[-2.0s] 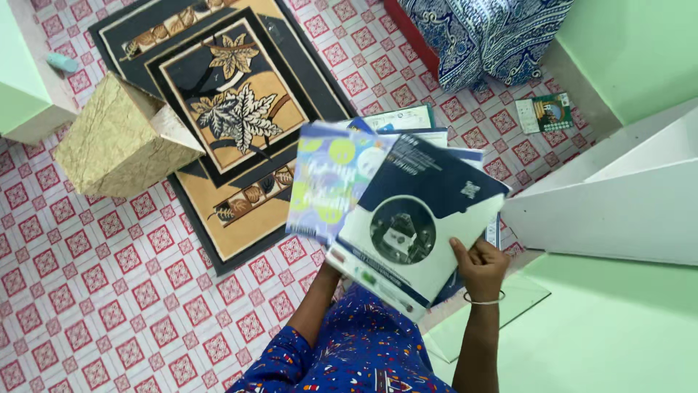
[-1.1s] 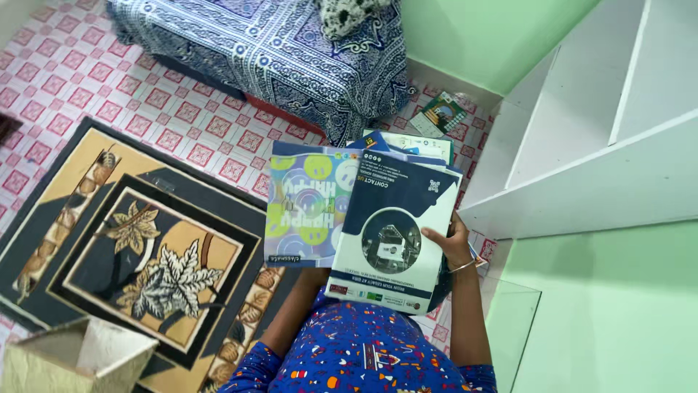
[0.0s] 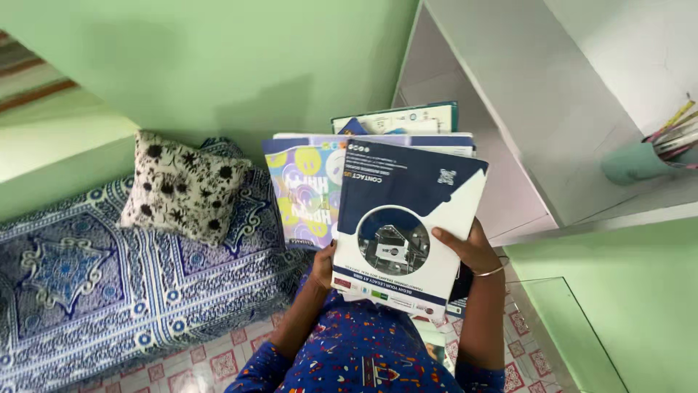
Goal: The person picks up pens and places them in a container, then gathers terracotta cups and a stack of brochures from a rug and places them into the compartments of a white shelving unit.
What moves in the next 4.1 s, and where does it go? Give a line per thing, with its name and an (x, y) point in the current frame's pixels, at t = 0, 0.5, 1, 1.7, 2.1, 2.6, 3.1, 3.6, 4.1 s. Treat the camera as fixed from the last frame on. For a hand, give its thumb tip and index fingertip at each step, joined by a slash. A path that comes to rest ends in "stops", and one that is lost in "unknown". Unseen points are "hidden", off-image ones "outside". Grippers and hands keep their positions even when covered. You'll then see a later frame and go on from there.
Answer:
navy and white brochure: (406, 224) (351, 95) (509, 18) outside outside stops
purple smiley-face notebook: (309, 191) (296, 113) (339, 94) (361, 72) (372, 34) outside (521, 25) (516, 8) outside
MBA lighthouse brochure: (352, 128) (333, 54) (328, 18) outside outside (338, 69) (347, 56) (340, 51) (352, 12)
MBA lighthouse brochure: hidden hidden hidden hidden hidden hidden (405, 56) (405, 43) (415, 21)
left hand: (336, 240)/(350, 237) (311, 161)/(326, 159) (303, 119)/(320, 115) (319, 94)/(334, 91) (335, 87)/(348, 89) (332, 102)/(343, 93) (318, 96)/(333, 85) (316, 93)/(330, 75) (330, 90)/(343, 78)
right hand: (439, 231)/(444, 211) (404, 118)/(431, 94) (552, 63)/(563, 54) outside outside outside (568, 28)/(582, 40) outside (379, 1)/outside

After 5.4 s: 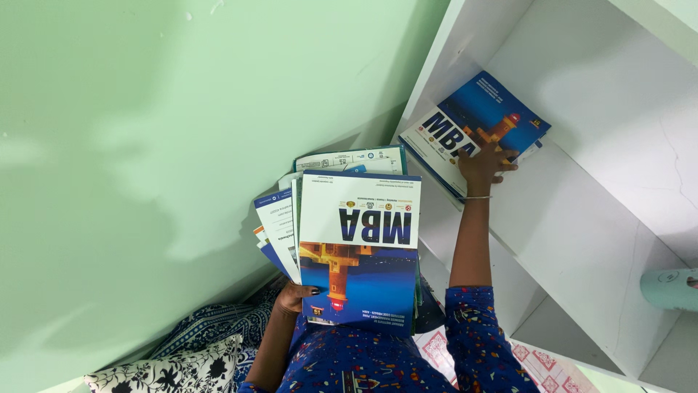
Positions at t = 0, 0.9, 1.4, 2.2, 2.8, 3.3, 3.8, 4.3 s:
MBA lighthouse brochure: (359, 251) (435, 260) (499, 130) (467, 134) (467, 134) (467, 134) hidden hidden
green aerial-photo brochure: hidden (357, 229) (363, 259) (378, 255) (416, 248) (523, 121) (471, 135) (471, 141)
white brochure with QR codes: (279, 229) (321, 211) (286, 226) (306, 219) (324, 234) (330, 252) (338, 254) (365, 255)
white, orange and pink flyer with teal booklet: hidden hidden hidden hidden hidden (379, 207) (390, 219) (425, 206)
left hand: (315, 291)/(319, 275) (329, 262)/(349, 257) (306, 271)/(325, 264) (322, 263)/(341, 256) (316, 264)/(339, 255) (296, 273)/(319, 259) (305, 277)/(325, 262) (329, 266)/(353, 258)
right hand: (460, 155)/(498, 140) (488, 263)/(509, 259) (551, 127)/(576, 131) (408, 234)/(419, 217) (479, 228)/(486, 214) (583, 135)/(596, 139) (485, 150)/(523, 144) (396, 263)/(428, 232)

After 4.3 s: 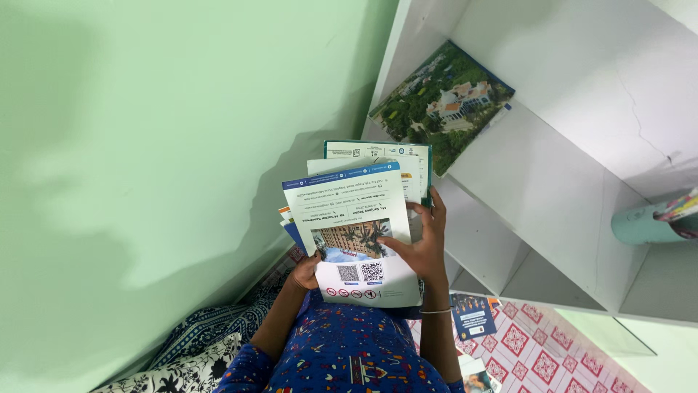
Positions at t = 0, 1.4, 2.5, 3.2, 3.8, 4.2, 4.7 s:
white brochure with QR codes: (352, 235) (447, 104) (446, 106) (446, 106) (446, 106) hidden hidden
white, orange and pink flyer with teal booklet: (406, 180) (347, 252) (337, 232) (382, 229) (472, 119) (447, 105) (453, 86)
stack of brochures with blue cover: hidden hidden hidden hidden (374, 235) (357, 247) (409, 221)
left hand: (318, 252)/(341, 241) (330, 258)/(352, 259) (321, 237)/(342, 234) (338, 242)/(357, 247) (339, 209)/(350, 210) (323, 244)/(330, 242) (366, 204)/(366, 195)
right hand: (384, 236)/(411, 201) (489, 117)/(504, 113) (358, 256)/(393, 219) (404, 241)/(417, 231) (484, 151)/(499, 143) (459, 118)/(513, 102) (436, 244)/(449, 224)

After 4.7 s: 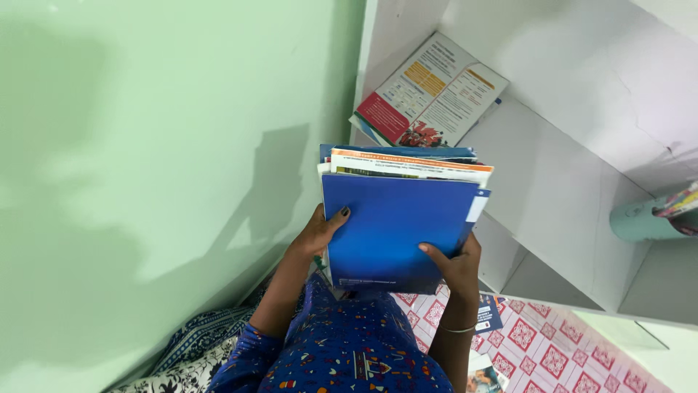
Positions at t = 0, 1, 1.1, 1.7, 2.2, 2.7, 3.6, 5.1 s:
stack of brochures with blue cover: (400, 224) (550, 154) (501, 134) (561, 133) (557, 93) (463, 61) (482, 112) (482, 112)
left hand: (349, 212)/(351, 202) (452, 159)/(433, 120) (446, 151)/(421, 112) (453, 136)/(436, 86) (455, 141)/(442, 96) (416, 111)/(398, 60) (333, 281)/(350, 272) (368, 263)/(368, 261)
right hand: (420, 251)/(434, 230) (514, 190)/(547, 190) (498, 179)/(531, 172) (544, 169)/(582, 170) (524, 161)/(570, 156) (471, 114)/(502, 103) (368, 278)/(375, 270) (395, 298)/(407, 296)

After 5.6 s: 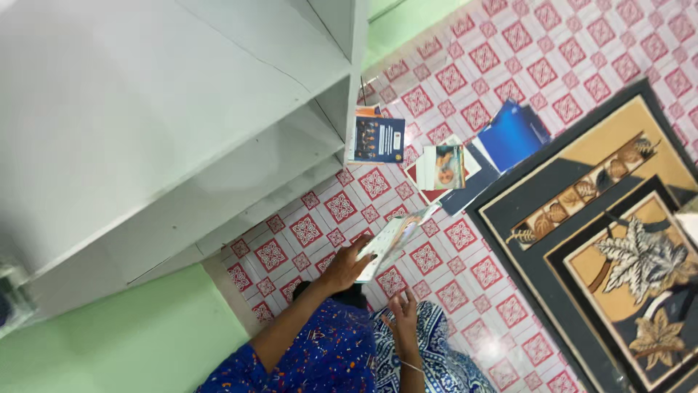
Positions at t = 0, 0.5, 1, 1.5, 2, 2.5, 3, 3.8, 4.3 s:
green brochure with orange arch: (393, 238) (154, 302) outside outside stops
stack of brochures with blue cover: (513, 135) (513, 135) (513, 135) (513, 135) (513, 135) (513, 135) (513, 135) (521, 135) (596, 114)
left hand: (365, 262)/(366, 247) outside/(65, 364) outside (342, 228)/(335, 171) (562, 251)/(579, 211) (558, 150)/(556, 134) (505, 145)/(501, 132) (510, 138)/(506, 132) (592, 128)/(587, 118)
right hand: (393, 299)/(403, 288) (227, 285)/(223, 231) outside (356, 201)/(356, 170) (583, 222)/(587, 207) (595, 143)/(597, 140) (537, 150)/(548, 153) (525, 144)/(524, 148) (615, 138)/(610, 137)

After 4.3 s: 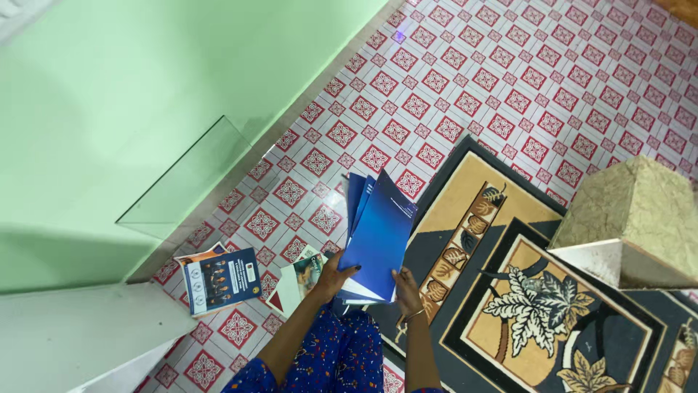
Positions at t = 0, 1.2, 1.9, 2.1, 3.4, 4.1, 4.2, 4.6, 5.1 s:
stack of brochures with blue cover: (376, 238) outside outside outside outside outside outside outside hidden
left hand: (358, 270)/(355, 256) outside unknown
right hand: (391, 266)/(393, 260) outside outside outside unknown

